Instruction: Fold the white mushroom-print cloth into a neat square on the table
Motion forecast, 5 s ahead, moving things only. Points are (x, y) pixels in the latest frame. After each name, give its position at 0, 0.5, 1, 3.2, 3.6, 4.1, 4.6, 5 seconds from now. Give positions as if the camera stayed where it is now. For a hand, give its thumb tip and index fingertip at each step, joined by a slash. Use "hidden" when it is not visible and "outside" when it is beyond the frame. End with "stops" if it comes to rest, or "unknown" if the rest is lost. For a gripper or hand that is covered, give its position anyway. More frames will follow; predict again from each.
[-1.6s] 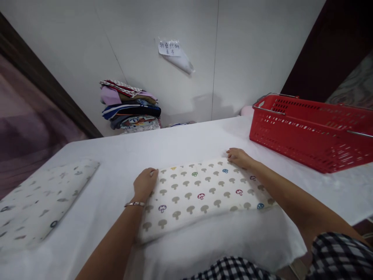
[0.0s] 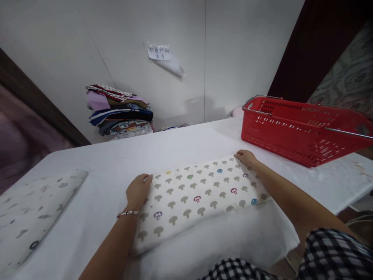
white mushroom-print cloth: (202, 196) (202, 195) (202, 193) (208, 198) (211, 193) (213, 193) (208, 197) (208, 196)
left hand: (151, 175)/(150, 178) (147, 176)/(147, 179) (153, 176)/(152, 173) (141, 230)/(135, 229) (144, 196)/(144, 199) (145, 195)/(142, 198) (151, 194)/(148, 185) (165, 196)/(158, 183)
right hand: (235, 155)/(236, 155) (235, 155)/(239, 157) (219, 165)/(218, 158) unknown

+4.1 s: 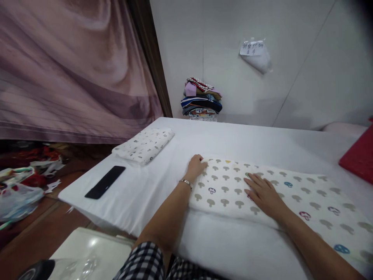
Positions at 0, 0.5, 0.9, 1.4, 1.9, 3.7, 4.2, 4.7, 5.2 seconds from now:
white mushroom-print cloth: (271, 194) (265, 194) (262, 195) (252, 190) (253, 188) (265, 199) (268, 192) (267, 193) (272, 194)
left hand: (205, 162)/(203, 163) (212, 162)/(211, 155) (220, 171)/(216, 159) (214, 180)/(211, 167) (214, 180)/(211, 167) (195, 173)/(196, 175) (202, 163)/(199, 165) (251, 197)/(242, 180) (265, 203)/(257, 189)
right hand: (247, 190)/(244, 180) (247, 188)/(243, 179) (246, 187)/(242, 176) (315, 196)/(316, 186) (308, 184)/(307, 175) unknown

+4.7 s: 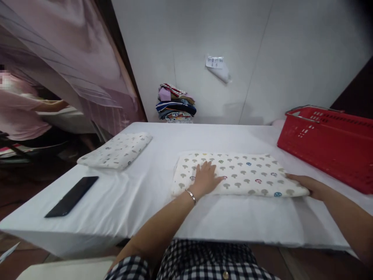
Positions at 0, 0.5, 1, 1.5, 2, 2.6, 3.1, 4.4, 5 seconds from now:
white mushroom-print cloth: (234, 173) (237, 172) (219, 170) (201, 172) stops
left hand: (222, 177)/(216, 167) (231, 178)/(226, 171) (194, 150)/(203, 153) (178, 157)/(190, 160) (189, 162)/(181, 160) (183, 159)/(178, 159) (182, 154)/(180, 156) (188, 192)/(190, 181) (188, 175)/(185, 171)
right hand: (286, 173)/(286, 181) (287, 165)/(284, 160) (217, 142)/(212, 133) (184, 178)/(179, 172) (192, 193)/(186, 185) (216, 182)/(214, 171) (220, 192)/(219, 173) (231, 191)/(228, 174) (221, 183)/(216, 166)

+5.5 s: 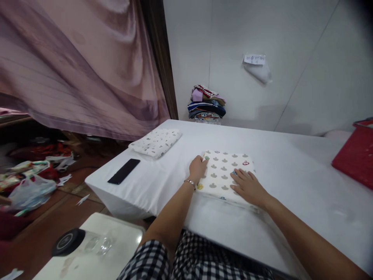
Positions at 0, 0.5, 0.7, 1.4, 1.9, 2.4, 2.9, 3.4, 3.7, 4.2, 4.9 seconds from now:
white mushroom-print cloth: (227, 174) (227, 178) (226, 176) (228, 176) (227, 176) (228, 176) (244, 176) (259, 176) (259, 175) (260, 174) (261, 174)
left hand: (206, 161)/(204, 164) (205, 162)/(202, 165) (201, 162)/(201, 163) (203, 161)/(203, 162) (204, 162)/(203, 162) (204, 161)/(203, 163) (213, 168)/(212, 170) (212, 168)/(212, 169) (215, 165)/(216, 160) (223, 162)/(230, 159) (229, 166)/(234, 167)
right hand: (232, 185)/(231, 175) (213, 164)/(212, 154) (203, 163)/(202, 156) (225, 160)/(225, 153) (234, 161)/(236, 155) (254, 177)/(262, 172) unknown

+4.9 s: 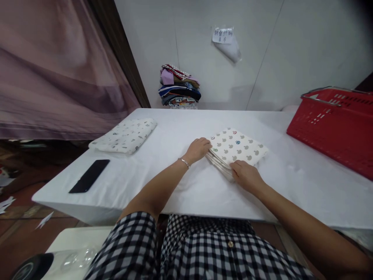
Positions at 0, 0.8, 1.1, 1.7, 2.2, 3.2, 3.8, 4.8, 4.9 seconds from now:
white mushroom-print cloth: (236, 151) (235, 151) (235, 149) (230, 152) (232, 151) (231, 153) (229, 157) stops
left hand: (208, 149)/(212, 149) (205, 153)/(211, 151) (219, 148)/(222, 145) (223, 154)/(223, 147) (222, 155)/(223, 148) (223, 156)/(223, 148) (224, 157)/(223, 148) (204, 142)/(201, 146) (205, 144)/(201, 147)
right hand: (234, 170)/(231, 170) (227, 171)/(228, 171) (227, 172)/(225, 172) (260, 152)/(264, 143) (263, 152)/(261, 144) (232, 126)/(233, 118) (223, 137)/(223, 132) stops

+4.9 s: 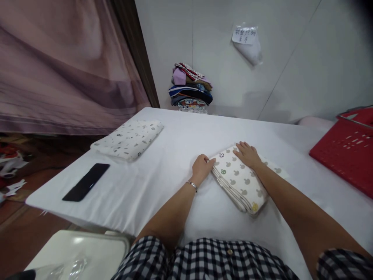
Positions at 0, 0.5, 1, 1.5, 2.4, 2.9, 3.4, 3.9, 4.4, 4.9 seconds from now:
white mushroom-print cloth: (244, 177) (241, 176) (240, 174) (240, 173) (242, 177) (260, 183) (264, 184) (261, 182) (249, 179) (234, 183)
left hand: (214, 159)/(209, 162) (211, 160)/(211, 156) (235, 183)/(237, 171) (231, 180)/(237, 170) (227, 179)/(234, 171) (229, 173)/(224, 166) (238, 182)/(231, 168) (232, 176)/(223, 163) (223, 162)/(216, 148) (206, 171)/(200, 163)
right hand: (235, 151)/(235, 145) (235, 151)/(235, 145) (235, 150)/(235, 143) (242, 157)/(242, 149) (266, 167)/(262, 173) (288, 183)/(280, 185) (287, 183)/(278, 185) (286, 187)/(279, 184) (275, 188)/(265, 179) unknown

